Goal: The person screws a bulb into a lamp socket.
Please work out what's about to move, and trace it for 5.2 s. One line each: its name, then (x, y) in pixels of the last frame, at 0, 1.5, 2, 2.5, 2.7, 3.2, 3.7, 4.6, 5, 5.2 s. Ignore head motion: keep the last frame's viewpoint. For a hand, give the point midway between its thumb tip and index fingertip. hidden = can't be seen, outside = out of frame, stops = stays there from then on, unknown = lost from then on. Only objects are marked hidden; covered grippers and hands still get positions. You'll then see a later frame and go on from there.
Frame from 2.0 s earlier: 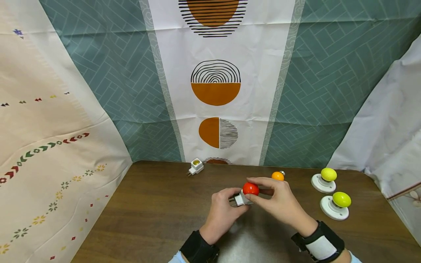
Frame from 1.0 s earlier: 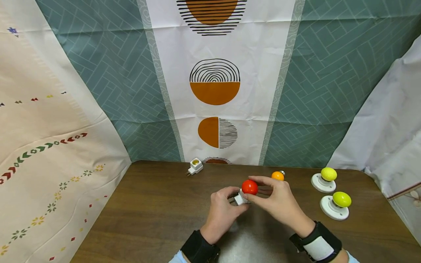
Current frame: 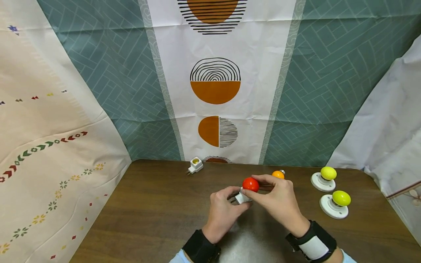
red bulb: (251, 185) (246, 180) (249, 182) (274, 183) (284, 184) (297, 178) (296, 175) (300, 173) stops
white plug-in lamp socket: (243, 197) (241, 191) (245, 194) (271, 195) (283, 196) (297, 191) (297, 186) (297, 183) stops
left hand: (246, 197) (242, 191) (244, 195) (244, 201) (237, 196) (234, 196) (233, 196) (232, 197) (231, 195) (231, 193)
right hand: (246, 185) (243, 189) (248, 190) (274, 188) (284, 188) (297, 183) (296, 180) (302, 179) (306, 172) (302, 165)

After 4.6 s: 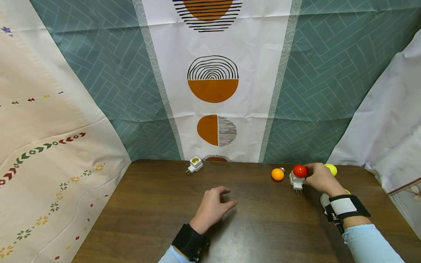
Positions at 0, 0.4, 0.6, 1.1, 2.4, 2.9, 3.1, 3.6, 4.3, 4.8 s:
white plug-in lamp socket: (195, 164) (195, 164) (195, 164) (195, 164) (197, 163) (198, 166) (200, 168) (209, 172) (225, 185) (229, 191)
left hand: (231, 197) (230, 194) (230, 192) (230, 192) (196, 165) (196, 167) (197, 170) (207, 173) (224, 187) (228, 193)
right hand: (302, 177) (306, 170) (302, 163) (266, 177) (256, 185) (259, 183) (261, 180) (265, 175) (267, 180) (268, 181)

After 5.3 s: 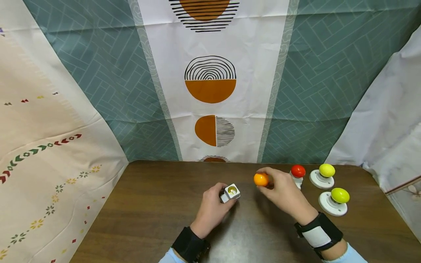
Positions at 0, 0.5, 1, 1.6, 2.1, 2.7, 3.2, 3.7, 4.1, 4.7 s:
orange bulb: (261, 179) (249, 182) (242, 190) (241, 192) (240, 192) (239, 194) stops
white plug-in lamp socket: (231, 193) (235, 195) (234, 199) stops
left hand: (230, 194) (235, 196) (236, 198) stops
right hand: (257, 181) (244, 183) (238, 191) (237, 194) (237, 188) (237, 194) stops

